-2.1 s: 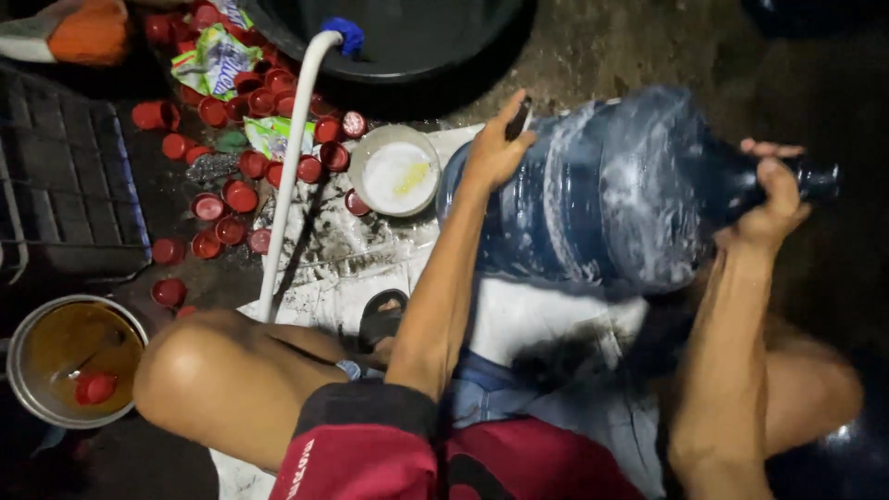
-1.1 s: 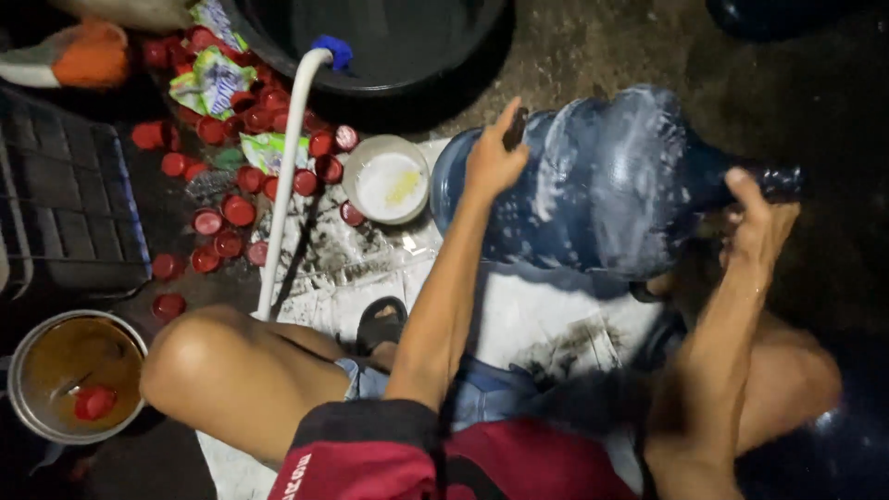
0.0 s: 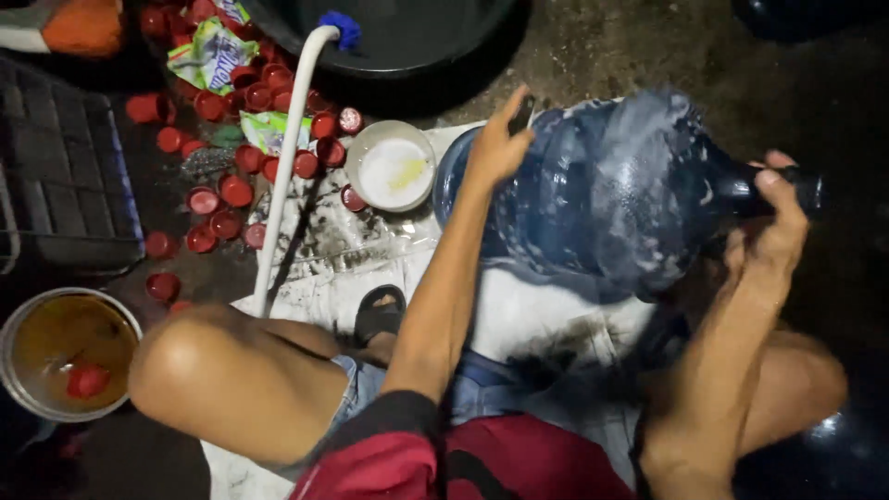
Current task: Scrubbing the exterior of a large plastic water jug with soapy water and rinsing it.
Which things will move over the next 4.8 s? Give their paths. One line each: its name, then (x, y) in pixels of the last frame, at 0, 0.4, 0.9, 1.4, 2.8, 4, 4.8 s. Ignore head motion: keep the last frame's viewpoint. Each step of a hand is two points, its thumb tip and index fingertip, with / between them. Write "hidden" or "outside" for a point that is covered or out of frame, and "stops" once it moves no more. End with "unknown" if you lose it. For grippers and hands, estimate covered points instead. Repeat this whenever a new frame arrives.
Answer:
large blue plastic water jug: (600, 192) (602, 199) (604, 189) (596, 201) (612, 199) (589, 198) (553, 220)
dark scouring pad: (521, 115) (526, 253) (531, 197) (536, 143) (536, 260) (518, 125) (489, 167)
left hand: (527, 139)/(523, 89) (542, 259)/(524, 225) (553, 182)/(538, 147) (544, 157)/(538, 121) (551, 267)/(528, 232) (528, 139)/(515, 103) (501, 173)/(477, 140)
right hand: (771, 184)/(774, 159) (769, 190)/(777, 173) (776, 183)/(780, 171) (760, 194)/(768, 174) (779, 209)/(765, 191) (752, 190)/(741, 178) (672, 202)/(673, 215)

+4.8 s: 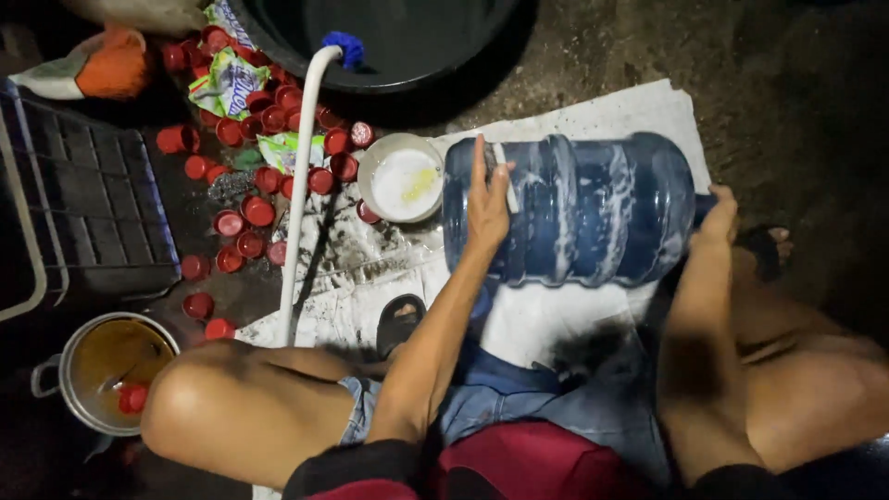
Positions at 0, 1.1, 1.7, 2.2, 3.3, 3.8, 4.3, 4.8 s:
large blue plastic water jug: (572, 210) (569, 199) (574, 201) (575, 202) (577, 191) stops
dark scouring pad: (489, 167) hidden (536, 164) (532, 143) (557, 176) (541, 168) (528, 220) (545, 157)
left hand: (501, 172)/(476, 139) (398, 206)/(394, 195) (517, 180)/(516, 150) (511, 162)/(524, 135) (559, 201)/(558, 170) (517, 183)/(545, 167) (503, 234)/(531, 219) (523, 175)/(549, 156)
right hand: (714, 177)/(716, 190) (565, 189)/(580, 169) (569, 190)/(574, 168) (581, 190)/(578, 169) (595, 171)/(587, 153) stops

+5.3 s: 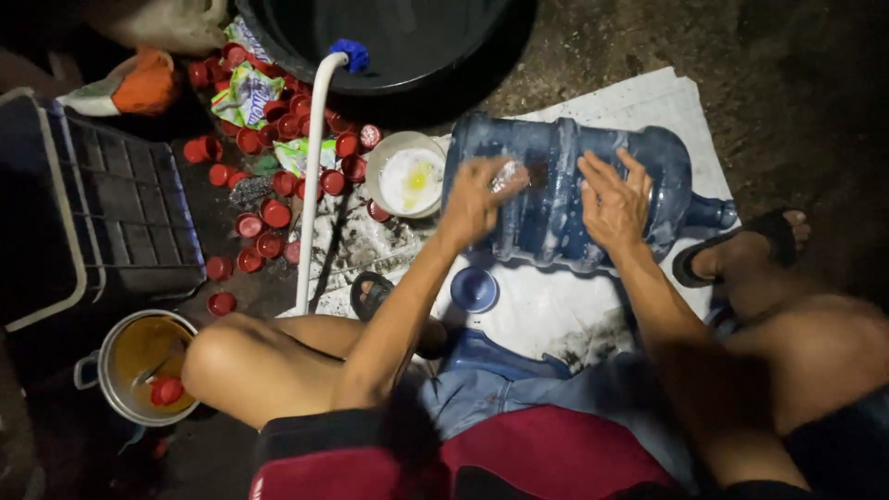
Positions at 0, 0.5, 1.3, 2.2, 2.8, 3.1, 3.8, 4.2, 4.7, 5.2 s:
large blue plastic water jug: (572, 192) (588, 188) (577, 182) (562, 198) (583, 163) (563, 171) (574, 178) (575, 171) (578, 167) (591, 171)
dark scouring pad: (525, 176) (523, 145) (485, 205) (477, 221) (492, 201) (542, 188) (500, 183) (489, 194) (489, 189) (518, 187)
left hand: (499, 194)/(531, 181) (513, 169)/(515, 142) (493, 209)/(485, 202) (481, 223)/(473, 210) (501, 205)/(489, 197) (554, 203)/(538, 169) (521, 208)/(508, 179) (498, 202)/(482, 182) (499, 200)/(485, 180) (528, 203)/(517, 170)
right hand: (586, 182)/(578, 160) (624, 177)/(623, 154) (585, 218)/(650, 205) (624, 229)/(612, 224) (604, 210)/(655, 200) (583, 219)/(628, 198) (621, 224)/(632, 206) (641, 229)/(660, 232) (590, 219)/(631, 184) (630, 216)/(643, 204)

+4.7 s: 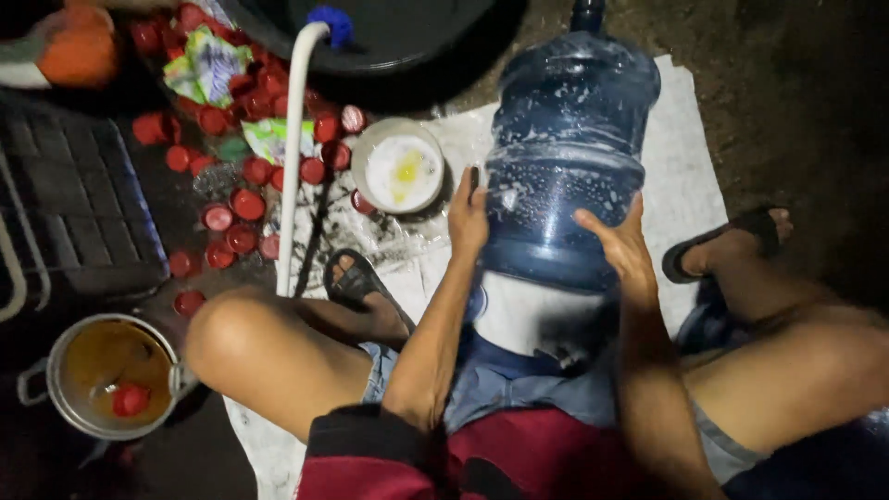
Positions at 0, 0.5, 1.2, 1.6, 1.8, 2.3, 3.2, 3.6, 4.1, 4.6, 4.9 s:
large blue plastic water jug: (568, 160) (580, 164) (580, 156) (578, 152) (576, 152) (577, 151) (572, 155) (577, 147) (583, 145) (577, 145) (575, 150)
dark scouring pad: (474, 179) (506, 179) (500, 169) (505, 174) (525, 166) (511, 156) (516, 173) (533, 210) (515, 198) (474, 188) (547, 211)
left hand: (484, 191)/(469, 168) (515, 197)/(505, 161) (510, 188)/(504, 152) (503, 197)/(514, 153) (540, 189)/(549, 146) (532, 157)/(501, 130) (541, 188)/(505, 147) (577, 239)/(543, 189) (541, 205)/(521, 165) (490, 191)/(464, 177) (573, 241)/(549, 188)
right hand: (579, 215)/(620, 180) (616, 212)/(628, 198) (554, 218)/(639, 183) (557, 217)/(637, 184) (555, 216)/(635, 186) (558, 218)/(635, 186) (599, 197)/(629, 188) (601, 196)/(635, 186) (605, 196)/(633, 190) (613, 197)/(639, 188) (628, 200)/(620, 208)

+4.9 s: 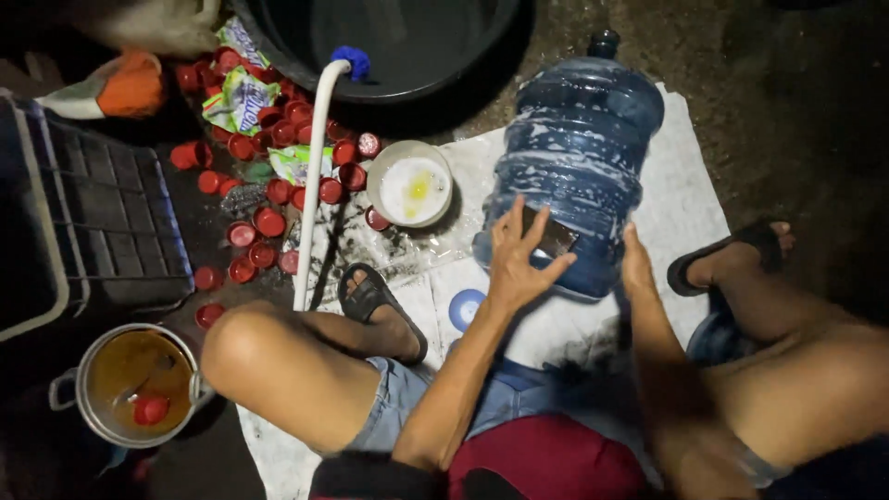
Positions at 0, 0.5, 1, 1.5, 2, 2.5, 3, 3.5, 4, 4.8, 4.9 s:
large blue plastic water jug: (572, 174) (572, 169) (576, 155) (574, 167) (594, 173) (565, 171) (566, 168) (576, 165) (579, 165) (588, 176) (595, 178)
dark scouring pad: (547, 232) (482, 216) (540, 206) (482, 183) (497, 193) (468, 206) (468, 211) (520, 216) (537, 220) (554, 225) (519, 204)
left hand: (574, 260)/(548, 210) (501, 217)/(472, 206) (566, 222)/(542, 178) (502, 188)/(474, 172) (523, 201)/(490, 174) (482, 209)/(450, 201) (485, 215)/(455, 206) (544, 236)/(507, 195) (567, 244)/(526, 194) (584, 249)/(542, 193) (549, 214)/(509, 177)
right hand: (628, 219)/(621, 227) (589, 201)/(634, 198) (601, 194)/(632, 196) (599, 211)/(623, 207) (639, 238)/(611, 232) (575, 215)/(618, 215) (588, 211)/(624, 211) (592, 205)/(628, 207) (608, 207)/(635, 210) (605, 213)/(650, 216) (610, 213)/(651, 217)

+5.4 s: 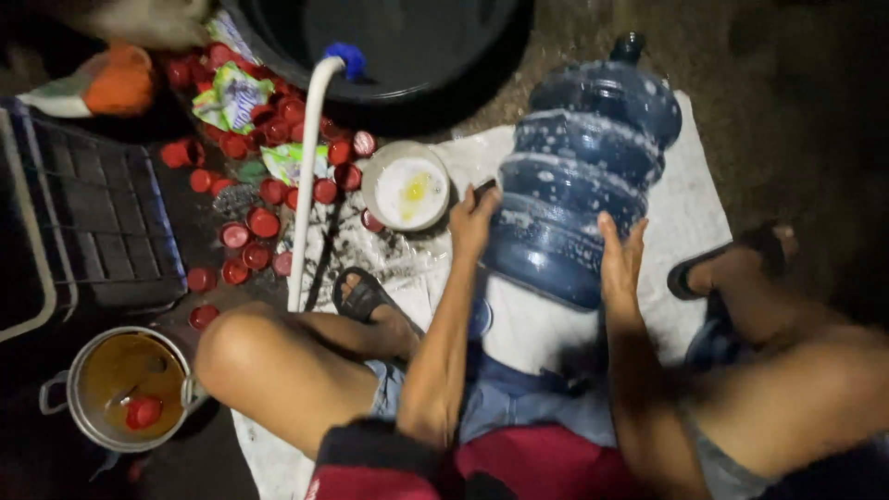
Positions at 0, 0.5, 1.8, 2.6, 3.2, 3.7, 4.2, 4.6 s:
dark scouring pad: (482, 192) (536, 264) (503, 259) (498, 231) (518, 223) (482, 214) (521, 228) (540, 237)
left hand: (501, 192)/(474, 187) (567, 293)/(539, 239) (530, 274)/(487, 239) (528, 248)/(490, 212) (550, 244)/(521, 204) (507, 221)/(477, 202) (549, 248)/(517, 209) (569, 262)/(548, 219)
right hand: (602, 214)/(640, 219) (604, 209)/(645, 217) (611, 203)/(646, 213) (611, 202)/(646, 210) (609, 202)/(643, 210) (611, 209)/(645, 218) (621, 199)/(651, 205) (624, 211)/(648, 217)

